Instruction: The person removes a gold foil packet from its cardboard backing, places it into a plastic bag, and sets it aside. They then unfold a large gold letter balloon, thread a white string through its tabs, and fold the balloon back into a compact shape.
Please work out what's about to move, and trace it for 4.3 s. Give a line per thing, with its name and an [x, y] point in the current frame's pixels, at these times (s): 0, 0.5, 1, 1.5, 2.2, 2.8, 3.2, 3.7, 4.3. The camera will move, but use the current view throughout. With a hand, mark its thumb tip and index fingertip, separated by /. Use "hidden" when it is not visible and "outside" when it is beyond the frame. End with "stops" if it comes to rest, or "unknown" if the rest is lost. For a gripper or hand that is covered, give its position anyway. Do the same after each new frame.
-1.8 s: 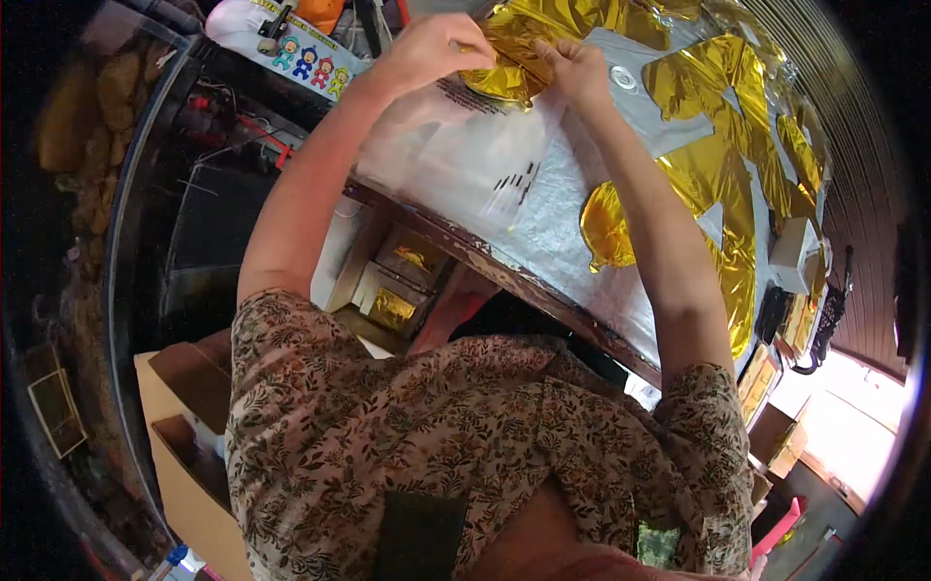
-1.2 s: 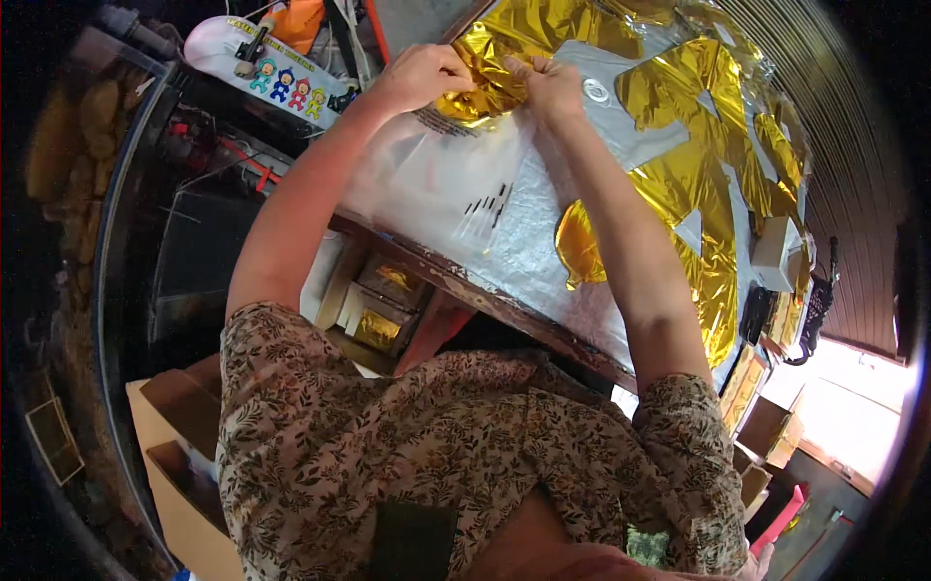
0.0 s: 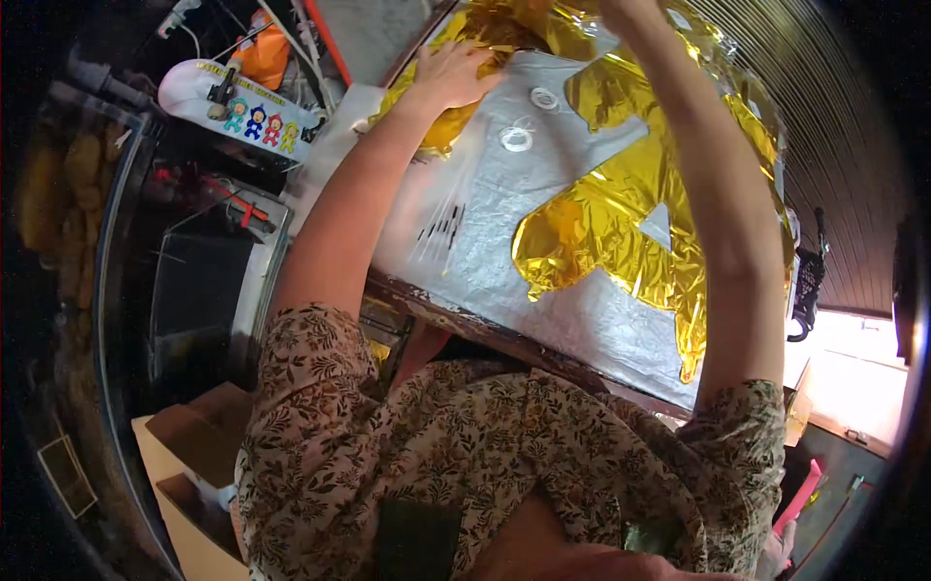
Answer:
gold letter L balloon: hidden [731, 87] [606, 247] [587, 246] [573, 241] [577, 215] stops
left hand: [507, 77]/[498, 48] [580, 76]/[587, 91] [625, 176]/[619, 181] [623, 192]/[612, 173] [561, 237]/[531, 236] [578, 205]/[552, 193] [560, 206]/[548, 190] [561, 196]/[551, 186] [556, 204]/[548, 179]
right hand: outside [812, 45]/[797, 49] [593, 348]/[585, 335] [659, 265]/[676, 233] [643, 264]/[661, 233] [662, 234]/[676, 210] [665, 241]/[679, 217] [664, 235]/[680, 212] [663, 232]/[679, 208]

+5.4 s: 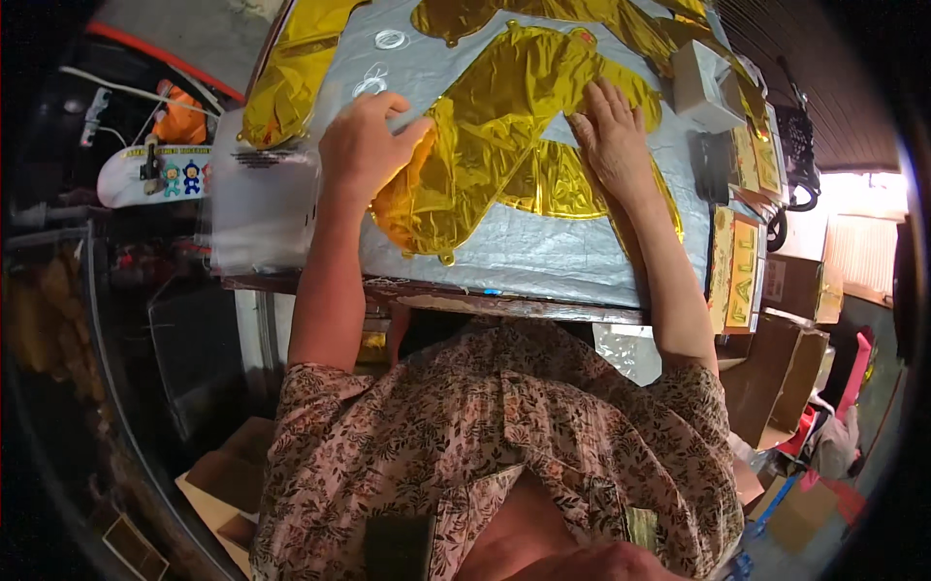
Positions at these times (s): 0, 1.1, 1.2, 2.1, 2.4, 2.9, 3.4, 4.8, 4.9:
gold letter L balloon: [480, 134] [450, 108] stops
gold letter F balloon: hidden [725, 65] [724, 61] [740, 80] [734, 69] [715, 45] [691, 20] [642, 145] [630, 180]
left hand: [427, 126]/[408, 109] [744, 125]/[742, 123] [739, 127]/[738, 127] [770, 84]/[754, 85] [748, 28]/[745, 36] outside outside [654, 270]/[654, 269] [636, 292]/[642, 290]
right hand: [578, 117]/[594, 85] [783, 201]/[783, 190] [784, 215]/[783, 205] [771, 115]/[778, 100] [772, 128]/[776, 120] [756, 79]/[746, 61] [710, 70]/[708, 62] [690, 180]/[661, 185] [658, 213]/[646, 210]

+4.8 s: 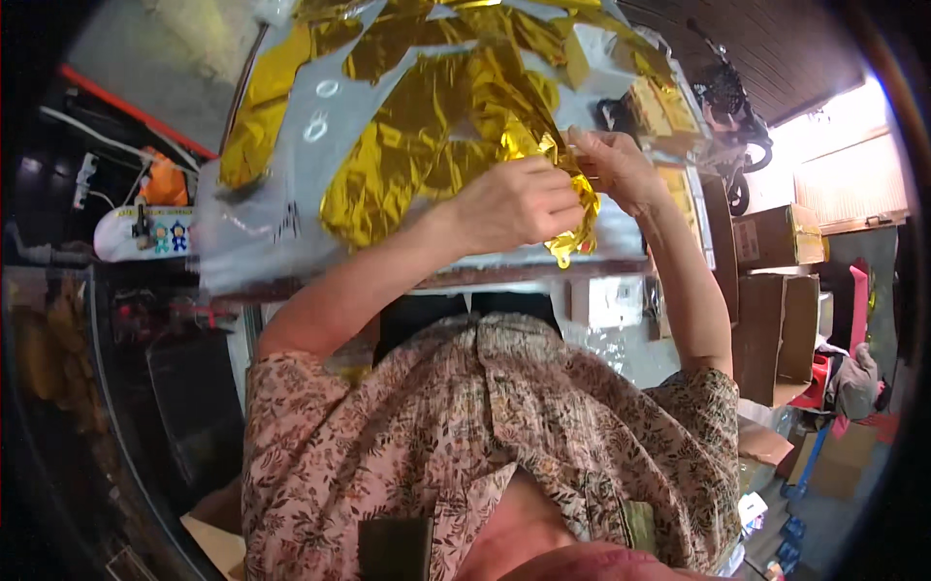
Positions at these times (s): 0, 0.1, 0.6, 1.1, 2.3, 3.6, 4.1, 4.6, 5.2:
gold letter F balloon: [521, 116] [525, 151] [496, 156] [522, 174] [509, 168] [500, 155] [506, 157] [516, 161] [527, 171]
left hand: [560, 214]/[559, 213] [556, 243]/[561, 239] [546, 280]/[563, 271] [462, 261]/[476, 219] [438, 58]/[431, 51] [412, 83]/[405, 78] [436, 84]/[437, 79] [485, 94]/[482, 86] [502, 108]/[493, 75]
right hand: [576, 133]/[561, 150] [559, 171]/[557, 177] [549, 215]/[554, 175] [593, 174]/[576, 178] [551, 210]/[547, 211] [553, 182]/[548, 179] [556, 183]/[550, 180] [555, 182]/[549, 180] [567, 201]/[597, 178]

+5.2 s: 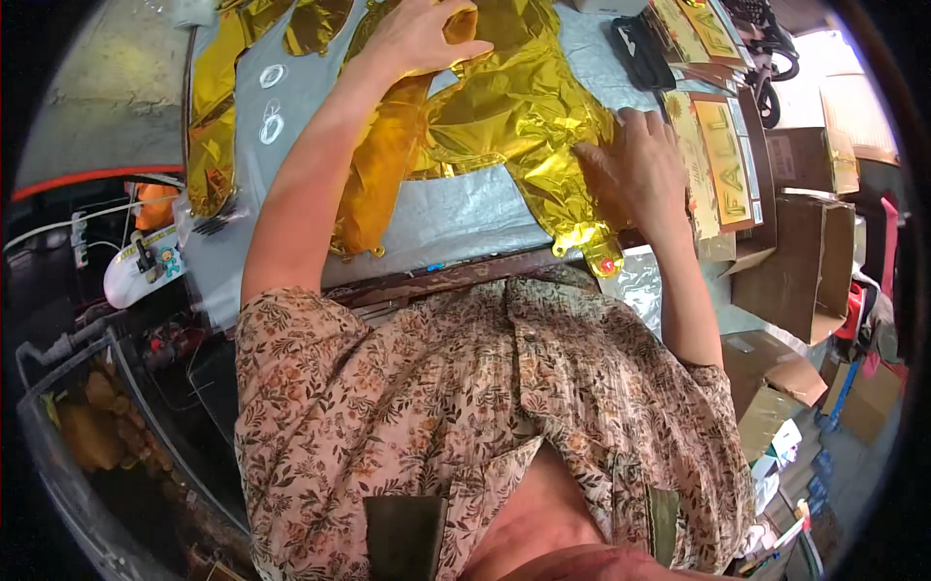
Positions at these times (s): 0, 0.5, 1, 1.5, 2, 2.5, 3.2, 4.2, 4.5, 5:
gold letter A balloon: [458, 145] [458, 145] [458, 145] [442, 144] [423, 121] [411, 122] [419, 114] [394, 145] [390, 143] [386, 147]
gold letter F balloon: [535, 116] [546, 116] [552, 120] [480, 103] [472, 140] [463, 134] [461, 132] [457, 144] stops
left hand: [490, 43]/[470, 3] [487, 68]/[489, 9] [481, 70]/[488, 4] [448, 44]/[476, 7] [455, 52]/[485, 10] [457, 51]/[483, 10] outside [447, 12]/[431, 4] [443, 176]/[398, 159] [438, 167]/[411, 150]
right hand: [590, 148]/[624, 117] [600, 144]/[621, 144] [602, 133]/[590, 114] [455, 111]/[450, 75] [546, 66]/[524, 38] [519, 60]/[496, 36] [517, 62]/[491, 34] [515, 58]/[491, 30] [503, 63]/[494, 29] [492, 75]/[494, 26]

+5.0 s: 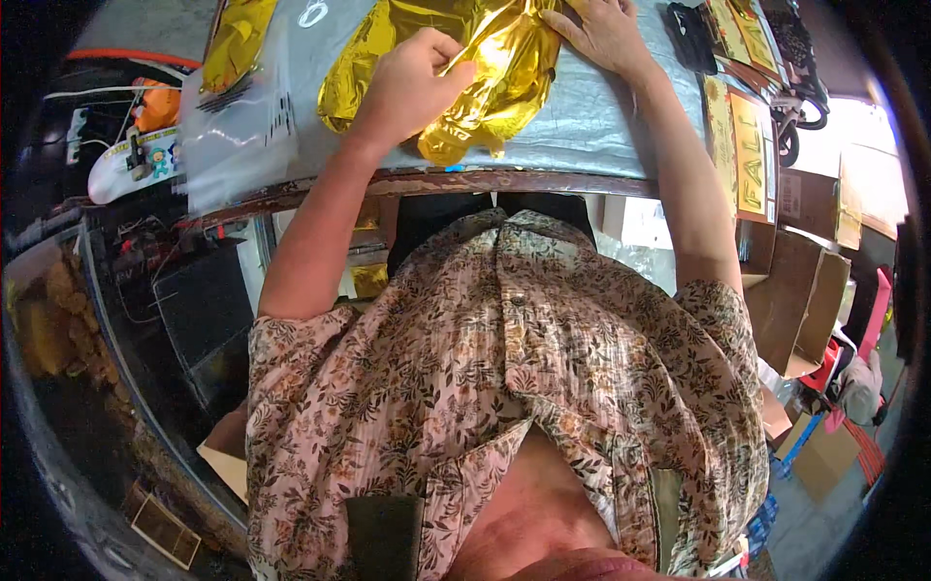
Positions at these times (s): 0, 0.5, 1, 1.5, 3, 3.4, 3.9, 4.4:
gold letter A balloon: [436, 36] [441, 33] [447, 36] [456, 38] [467, 51] [467, 55] [463, 55] [470, 61]
gold letter F balloon: [498, 65] [504, 69] [514, 71] [518, 77] [527, 78] [529, 83] stops
left hand: [476, 78]/[451, 61] [496, 85]/[460, 34] [523, 93]/[505, 54] [520, 117]/[495, 108] outside outside outside outside

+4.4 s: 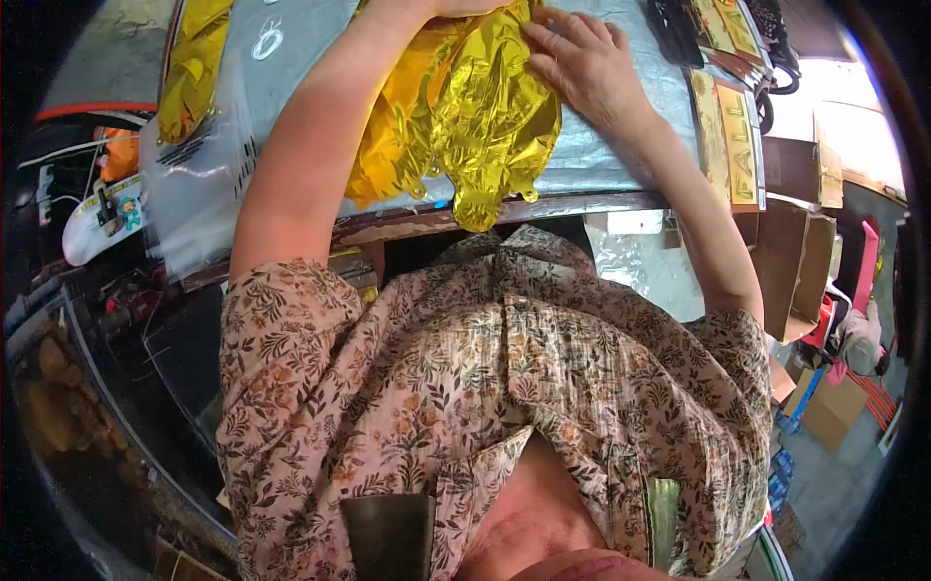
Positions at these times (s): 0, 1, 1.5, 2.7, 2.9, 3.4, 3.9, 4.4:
gold letter A balloon: [444, 80] [440, 65] [437, 70] [434, 77] [432, 74] [410, 63] [407, 63] [413, 55]
gold letter L balloon: [404, 119] [404, 119] [404, 119] [404, 119] [404, 119] [378, 109] [369, 111] [377, 100]
gold letter F balloon: [502, 99] [497, 77] [500, 78] [496, 84] [493, 78] [480, 70] [472, 70] [473, 73]
left hand: outside outside outside [517, 14]/outside [505, 6]/outside [412, 25]/[335, 18] [439, 45]/[356, 5] [424, 36]/outside
right hand: [535, 58]/[533, 24] [540, 192]/[539, 124] [562, 4]/outside [564, 106]/[586, 78] [562, 93]/[566, 66] [480, 40]/[455, 19] [473, 42]/[451, 20] [474, 43]/[441, 25]

